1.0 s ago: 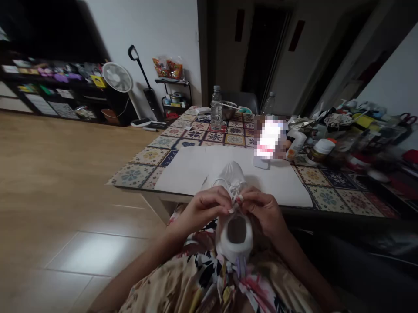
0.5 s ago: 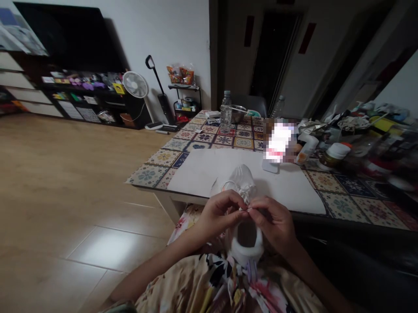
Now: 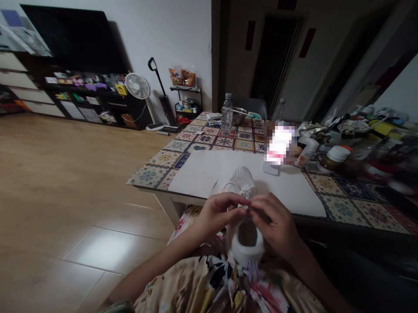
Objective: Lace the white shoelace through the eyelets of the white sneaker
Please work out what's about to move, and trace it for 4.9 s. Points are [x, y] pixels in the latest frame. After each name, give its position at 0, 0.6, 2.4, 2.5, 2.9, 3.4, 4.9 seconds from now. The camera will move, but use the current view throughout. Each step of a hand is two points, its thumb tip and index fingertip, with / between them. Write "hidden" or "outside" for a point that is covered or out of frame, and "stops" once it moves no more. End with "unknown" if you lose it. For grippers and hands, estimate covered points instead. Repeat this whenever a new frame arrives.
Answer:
white sneaker: [246, 218] [246, 218] [246, 212] [246, 212] [246, 213] [247, 213] [245, 204]
white shoelace: [247, 207] [247, 208] [254, 222] [253, 222] [250, 220] [257, 225] [254, 217]
left hand: [249, 214]/[245, 208] [250, 208]/[240, 213] [245, 221]/[247, 216] [244, 222]/[247, 216] [244, 225]/[247, 221] [242, 237]/[238, 236] [258, 241]/[256, 244]

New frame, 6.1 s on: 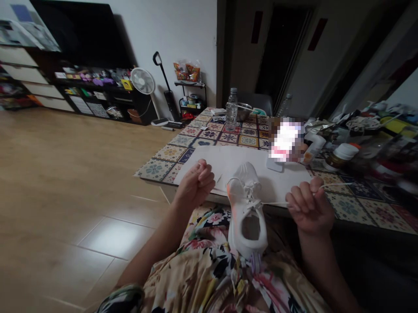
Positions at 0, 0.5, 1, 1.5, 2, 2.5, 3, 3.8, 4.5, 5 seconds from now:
white shoelace: [251, 204] [250, 205] [250, 205] [251, 205] [251, 207] [253, 206] [253, 205] [249, 204] [249, 206] [252, 214]
left hand: [210, 167]/[205, 167] [232, 202]/[225, 210] [224, 207]/[221, 208] [240, 200]/[236, 204] [250, 213]/[249, 201] [256, 211]/[248, 210] [252, 209]/[249, 205] [246, 197]/[238, 201] [242, 191]/[236, 190] [248, 216]/[247, 209]
right hand: [318, 191]/[314, 197] [271, 206]/[274, 220] [270, 214]/[272, 219] [272, 211]/[270, 215] [256, 205]/[254, 206] [257, 206]/[256, 210] [256, 208]/[251, 207] [253, 222]/[255, 225] [253, 216]/[255, 213] [304, 269]/[292, 270]

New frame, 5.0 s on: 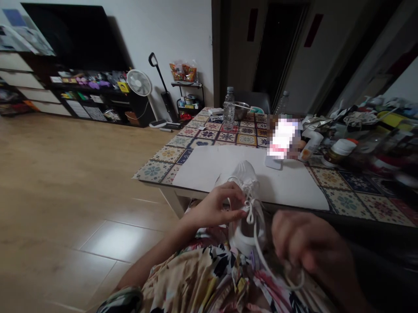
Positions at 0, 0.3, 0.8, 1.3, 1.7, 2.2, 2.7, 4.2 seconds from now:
white sneaker: [248, 210] [248, 211] [247, 210] [248, 204] [248, 201] [248, 199] [248, 201] [248, 210]
white shoelace: [251, 213] [253, 213] [248, 205] [255, 207] [252, 215] [253, 214] [251, 211] [249, 204]
left hand: [247, 215]/[246, 208] [252, 218]/[249, 218] [205, 203]/[201, 209] [248, 230]/[251, 218] [254, 222]/[247, 220] [252, 220]/[254, 214] [254, 220]/[254, 219] [238, 199]/[232, 206]
right hand: [302, 266]/[291, 267] [254, 217]/[250, 213] [297, 231]/[294, 235] [283, 207]/[283, 207] [255, 222]/[250, 222] [256, 220]/[251, 218] [259, 219]/[251, 220] [260, 204]/[264, 213]

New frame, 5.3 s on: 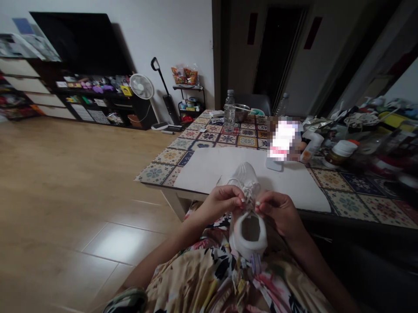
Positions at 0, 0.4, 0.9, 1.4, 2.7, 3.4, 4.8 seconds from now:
left hand: [245, 201]/[240, 205] [253, 210]/[249, 199] [255, 211]/[246, 210] [253, 208]/[250, 206] [243, 192]/[240, 197] [249, 222]/[249, 214] [191, 205]/[186, 219]
right hand: [259, 206]/[259, 209] [252, 207]/[250, 208] [255, 205]/[254, 209] [255, 204]/[253, 207] [252, 222]/[250, 228] [267, 214]/[262, 219] [341, 183]/[325, 184]

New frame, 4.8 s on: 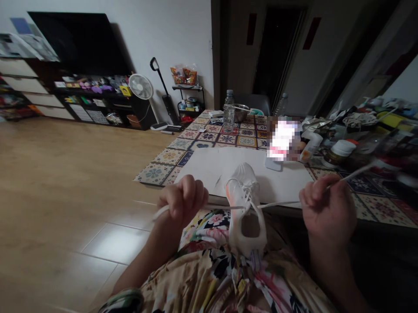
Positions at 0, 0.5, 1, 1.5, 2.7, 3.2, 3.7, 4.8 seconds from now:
white shoelace: [249, 206] [251, 214] [254, 214] [252, 210] [248, 206] [248, 205] [249, 205] [250, 201]
left hand: [190, 204]/[185, 219] [254, 219]/[248, 218] [253, 228]/[252, 231] [252, 215]/[246, 217] [235, 208]/[230, 212] [229, 207]/[223, 209] [242, 200]/[239, 204] [252, 209]/[244, 207]
right hand: [339, 182]/[324, 183] [251, 223]/[247, 222] [259, 213]/[259, 213] [254, 220]/[252, 221] [263, 201]/[269, 214] [278, 218]/[278, 222] [266, 203]/[262, 206] [253, 205]/[252, 196]

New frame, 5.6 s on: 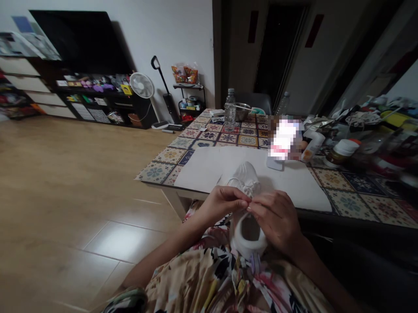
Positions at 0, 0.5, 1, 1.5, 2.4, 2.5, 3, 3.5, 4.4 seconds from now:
white sneaker: [248, 212] [247, 212] [250, 212] [250, 212] [249, 212] [249, 212] [249, 212] [249, 203] [249, 201]
white shoelace: [250, 202] [249, 201] [250, 213] [254, 215] [249, 207] [250, 206] [253, 207] [254, 216] [258, 214]
left hand: [251, 205]/[248, 204] [249, 192]/[243, 188] [246, 211]/[244, 209] [250, 217]/[248, 211] [242, 210]/[241, 221] [232, 202]/[227, 217] [203, 198]/[205, 197] [254, 222]/[251, 222] [253, 223]/[254, 225]
right hand: [255, 210]/[247, 211] [250, 229]/[250, 235] [251, 206]/[253, 209] unknown

